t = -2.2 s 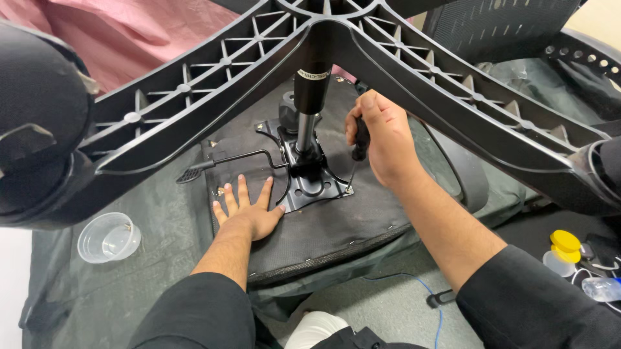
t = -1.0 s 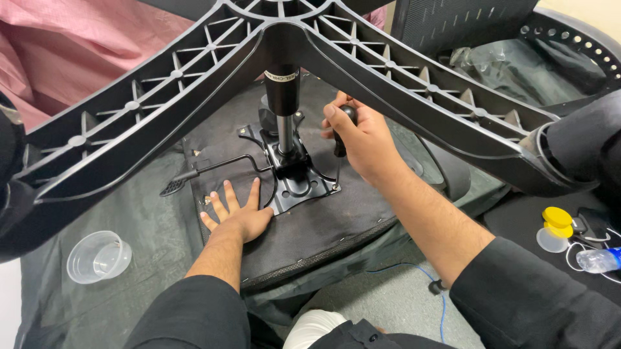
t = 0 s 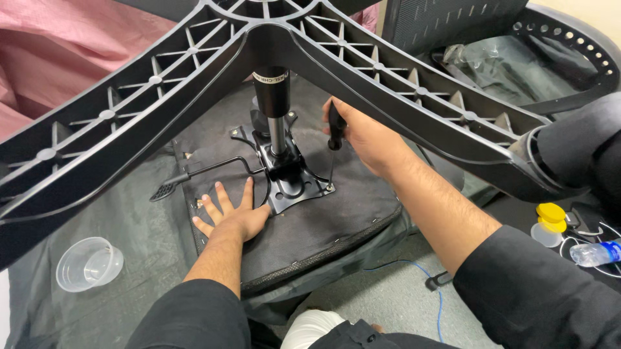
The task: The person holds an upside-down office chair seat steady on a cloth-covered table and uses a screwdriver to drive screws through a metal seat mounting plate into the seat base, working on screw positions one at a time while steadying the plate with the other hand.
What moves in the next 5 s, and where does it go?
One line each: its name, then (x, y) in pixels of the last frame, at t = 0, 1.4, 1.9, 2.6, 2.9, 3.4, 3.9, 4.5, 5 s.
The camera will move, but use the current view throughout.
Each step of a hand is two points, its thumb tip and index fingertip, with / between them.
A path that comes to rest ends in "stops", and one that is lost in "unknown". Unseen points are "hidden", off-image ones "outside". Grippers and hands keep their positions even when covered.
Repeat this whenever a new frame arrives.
right hand: (338, 96)/(326, 104) (332, 105)/(331, 99) (332, 112)/(334, 102) (337, 109)/(331, 91) (328, 123)/(329, 105) (338, 116)/(332, 98) (336, 118)/(332, 94) (336, 116)/(331, 98) (342, 115)/(340, 95)

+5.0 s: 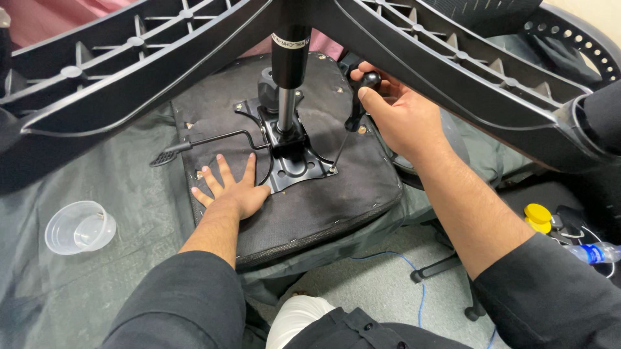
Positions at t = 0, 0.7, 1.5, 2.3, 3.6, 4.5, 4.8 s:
black-handled screwdriver: (355, 117) (356, 119) (355, 119) (358, 121) (350, 128) (360, 126) (365, 129)
right hand: (361, 94)/(361, 73) (365, 92)/(365, 70) (363, 96)/(360, 80) (376, 101)/(360, 84) (356, 107)/(351, 90) (387, 106)/(376, 93) (372, 95)/(377, 98)

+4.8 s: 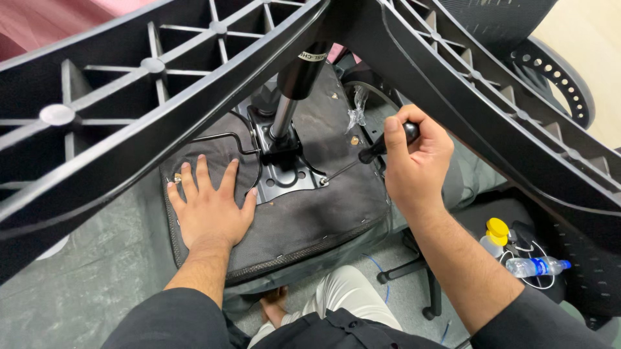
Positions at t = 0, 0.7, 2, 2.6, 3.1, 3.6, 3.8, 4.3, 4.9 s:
black-handled screwdriver: (374, 151) (363, 141) (359, 145) (357, 143) (365, 144) (360, 142) (359, 143) (356, 146) (363, 146)
right hand: (387, 118)/(390, 121) (395, 118)/(382, 102) (383, 121)/(375, 102) (386, 117)/(386, 99) (385, 114)/(398, 95) (393, 120)/(382, 102) (393, 117)/(381, 99) (358, 119)/(378, 107) (385, 120)/(382, 105)

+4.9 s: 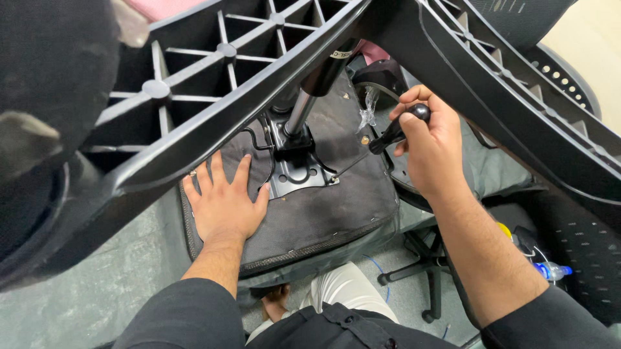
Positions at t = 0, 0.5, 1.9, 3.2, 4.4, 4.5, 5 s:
black-handled screwdriver: (382, 142) (371, 141) (379, 142) (374, 138) (372, 139) stops
right hand: (406, 116)/(404, 102) (370, 110)/(403, 118) (387, 106)/(390, 108) (374, 103)/(383, 102) (387, 101)/(379, 110) (379, 103)/(385, 109) (367, 112)/(371, 108)

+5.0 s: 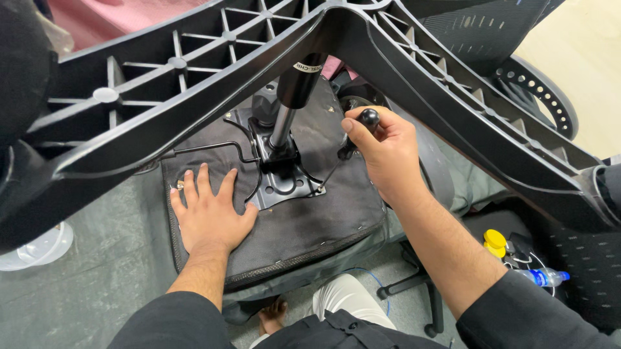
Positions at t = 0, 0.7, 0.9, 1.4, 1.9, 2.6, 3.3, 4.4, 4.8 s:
black-handled screwdriver: (348, 148) (351, 144) (351, 151) (357, 150) (357, 151) (363, 150) (362, 155) (356, 153) (356, 148)
right hand: (345, 124)/(349, 120) (355, 126)/(358, 110) (345, 129)/(364, 125) (363, 119)/(367, 109) (356, 119)/(368, 124) (372, 120)/(371, 123) (357, 116)/(366, 134) (357, 114)/(364, 124) (388, 107)/(361, 112)

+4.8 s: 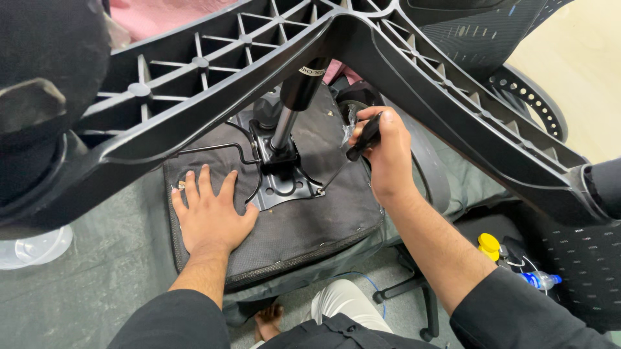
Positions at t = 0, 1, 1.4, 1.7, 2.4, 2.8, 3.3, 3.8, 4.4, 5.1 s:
black-handled screwdriver: (357, 149) (358, 158) (356, 152) (343, 155) (345, 163) (346, 163) (346, 156) stops
right hand: (388, 111)/(362, 115) (355, 129)/(377, 142) (357, 129)/(359, 116) (343, 138)/(346, 124) (347, 135)/(341, 141) (348, 132)/(346, 141) (351, 125)/(354, 124) (364, 119)/(355, 115) (369, 126)/(352, 118) (358, 123)/(345, 128)

